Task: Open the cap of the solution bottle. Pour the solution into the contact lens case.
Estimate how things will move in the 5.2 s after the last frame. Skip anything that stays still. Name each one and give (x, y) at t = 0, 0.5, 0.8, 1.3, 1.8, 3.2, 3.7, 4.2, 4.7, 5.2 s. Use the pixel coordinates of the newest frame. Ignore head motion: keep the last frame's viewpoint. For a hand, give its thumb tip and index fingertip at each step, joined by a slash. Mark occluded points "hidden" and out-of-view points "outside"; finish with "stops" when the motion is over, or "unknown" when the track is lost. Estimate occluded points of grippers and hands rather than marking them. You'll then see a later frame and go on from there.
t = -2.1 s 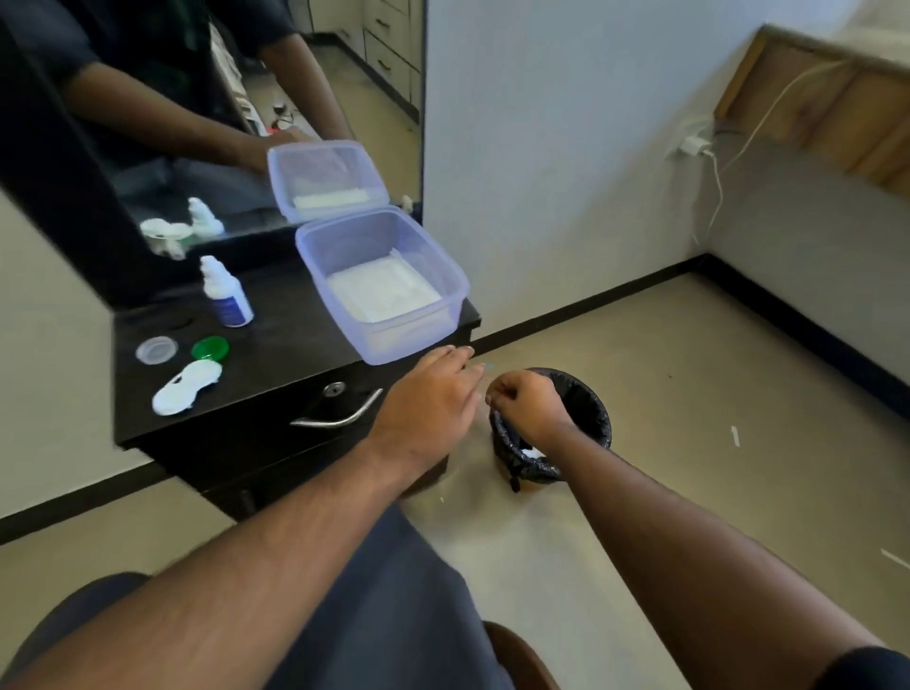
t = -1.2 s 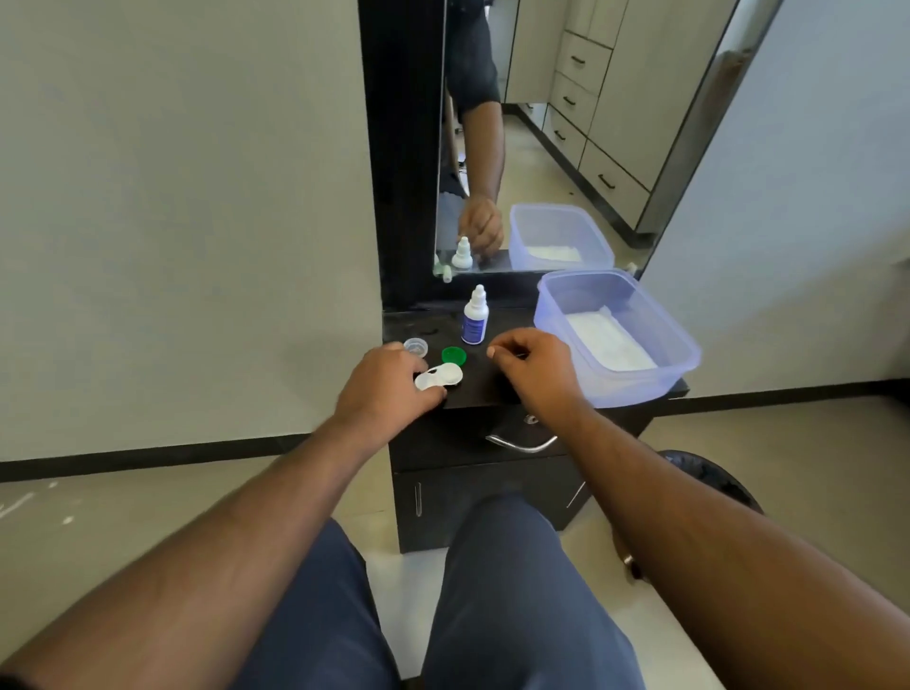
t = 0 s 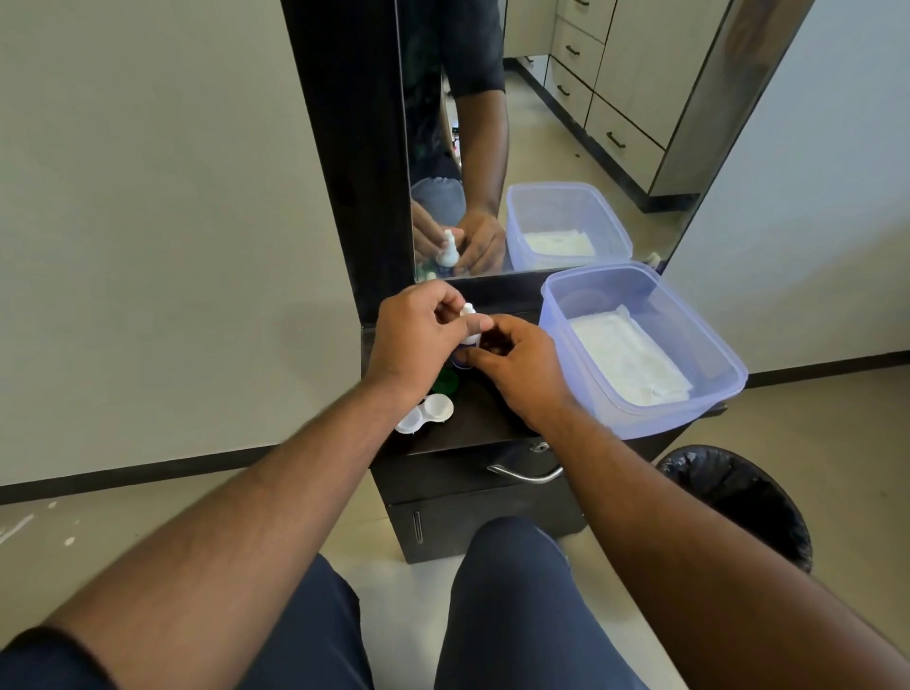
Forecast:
white solution bottle with blue label: (468, 339) (467, 341) (466, 340) (467, 340) (477, 335) (449, 361) (442, 366) stops
small white bottle cap: (468, 310) (468, 311) (462, 289) (432, 336) (427, 346) stops
left hand: (489, 316)/(468, 308) (478, 326)/(470, 281) (484, 293)/(470, 278) (441, 341)/(439, 323) (418, 352)/(412, 341) (416, 431)/(407, 394) stops
right hand: (458, 350)/(464, 325) (459, 349)/(464, 324) (459, 352)/(466, 321) (460, 352)/(468, 320) (469, 342)/(477, 311) (432, 374)/(431, 363) (423, 377)/(423, 368) stops

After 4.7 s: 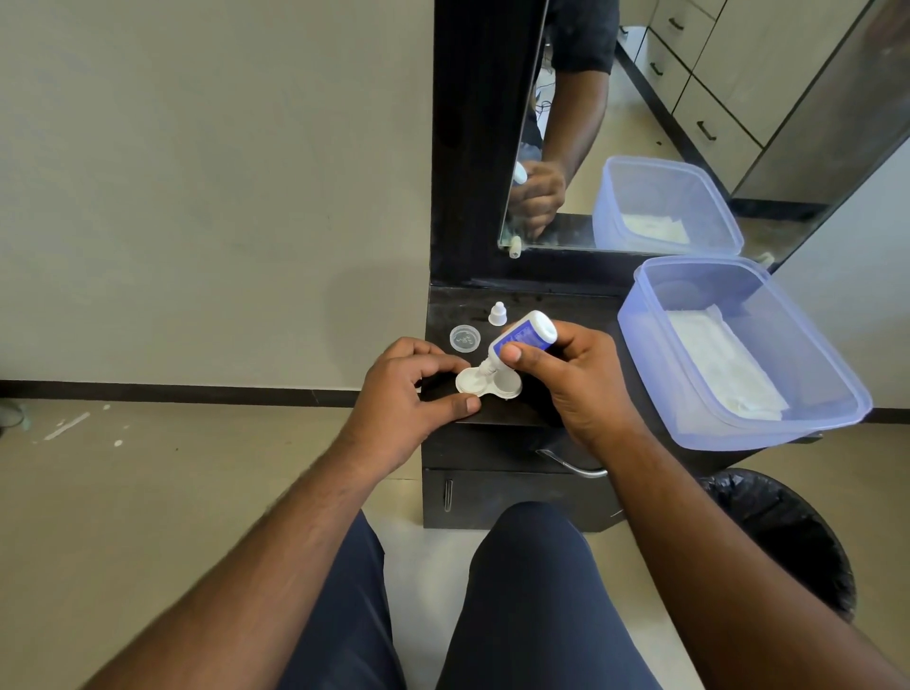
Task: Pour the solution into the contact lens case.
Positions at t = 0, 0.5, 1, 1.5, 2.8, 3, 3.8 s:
white solution bottle with blue label: (523, 339) (527, 338) (528, 338) (528, 339) (586, 319) (569, 329) (552, 336)
right hand: (501, 348)/(501, 338) (507, 349)/(505, 337) (506, 349)/(506, 337) (506, 350)/(507, 335) (577, 306)/(568, 318) (556, 318)/(554, 325) (531, 333)/(538, 336)

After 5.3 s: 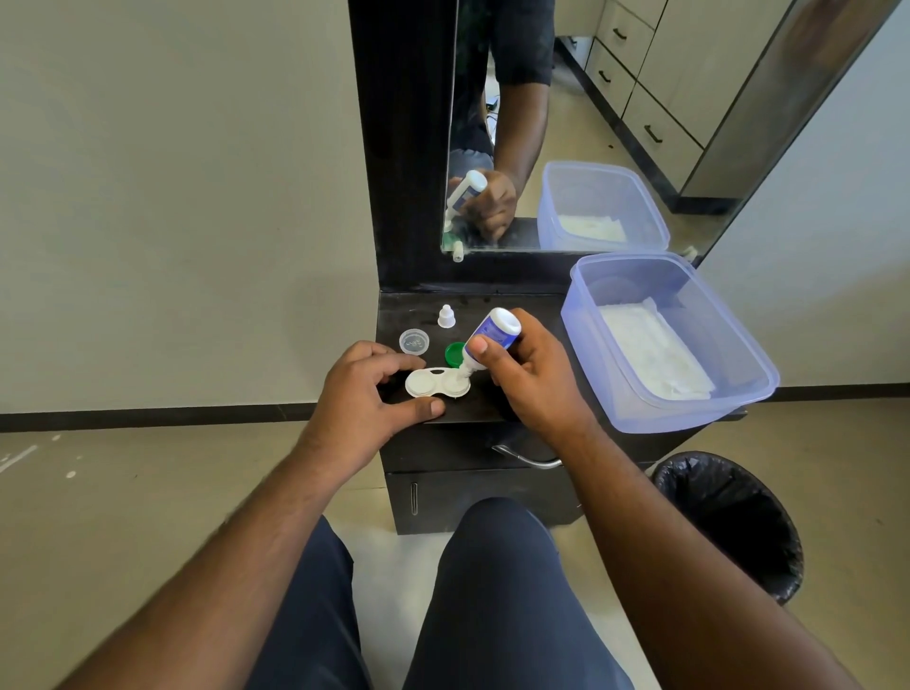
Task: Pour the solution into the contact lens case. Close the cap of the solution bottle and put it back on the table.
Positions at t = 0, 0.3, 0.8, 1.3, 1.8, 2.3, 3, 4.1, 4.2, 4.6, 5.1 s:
white solution bottle with blue label: (491, 337) (497, 335) (493, 339) (495, 336) (521, 315) (512, 316) (513, 323) (498, 327) stops
small white bottle cap: (446, 316) (446, 316) (446, 316) (446, 316) (446, 316) (450, 305) (457, 287) (469, 305) (466, 300) (467, 301) (472, 309)
left hand: (442, 404)/(427, 354) (442, 405)/(427, 355) (442, 405)/(428, 355) (443, 404)/(427, 354) (420, 322)/(416, 315) (459, 301)/(463, 289) (467, 260)/(453, 275) (477, 299)/(474, 273) (473, 302)/(478, 268) (472, 288)/(474, 288) (465, 300)/(469, 296)
right hand: (471, 336)/(477, 333) (477, 334)/(483, 330) (472, 338)/(479, 332) (474, 336)/(480, 332) (502, 330)/(524, 308) (490, 335)/(519, 301) (486, 341)/(511, 305) (489, 330)/(490, 312) stops

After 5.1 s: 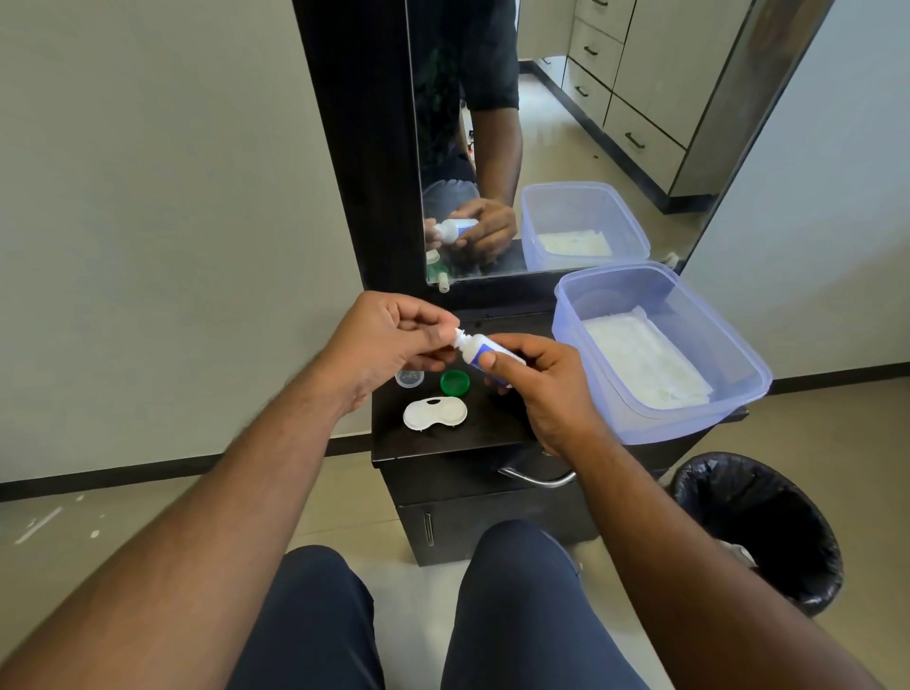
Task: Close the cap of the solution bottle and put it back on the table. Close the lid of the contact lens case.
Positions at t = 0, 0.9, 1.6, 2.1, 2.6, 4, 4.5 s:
white solution bottle with blue label: (491, 356) (495, 348) (487, 351) (489, 350) (498, 336) (491, 334) (491, 334)
small white bottle cap: (459, 339) (458, 328) (455, 338) (466, 325) (501, 311) (495, 305) (495, 305)
clear round lens case lid: (409, 377) (409, 377) (409, 377) (409, 377) (409, 377) (399, 395) (416, 411)
left hand: (452, 330)/(456, 326) (456, 351)/(467, 312) (466, 321)/(454, 329) (473, 333)/(477, 312) (441, 332)/(455, 289) (409, 410)/(395, 401) (424, 424)/(422, 393)
right hand: (484, 354)/(481, 338) (485, 351)/(485, 330) (480, 356)/(480, 331) (472, 369)/(481, 324) (487, 351)/(499, 311) (453, 427)/(456, 386) (449, 422)/(450, 388)

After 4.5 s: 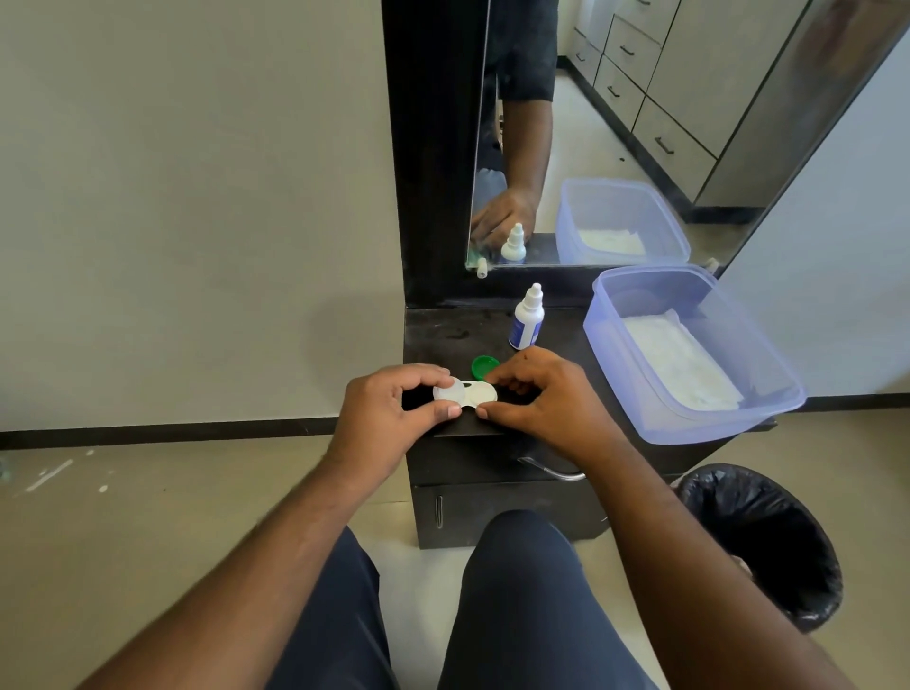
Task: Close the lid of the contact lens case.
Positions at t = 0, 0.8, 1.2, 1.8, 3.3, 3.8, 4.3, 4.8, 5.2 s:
green round lens case lid: (485, 367) (485, 367) (485, 367) (485, 367) (504, 363) (506, 381) (489, 392) (482, 395) (483, 396)
left hand: (455, 405)/(455, 375) (458, 414)/(453, 394) (464, 417)/(467, 361) (465, 403)/(458, 385) stops
right hand: (479, 405)/(481, 373) (479, 405)/(480, 377) (480, 405)/(480, 378) (479, 405)/(479, 376) (510, 370)/(508, 368) (505, 378)/(502, 362) (493, 404)/(484, 374) (486, 409)/(477, 377) (485, 413)/(480, 379)

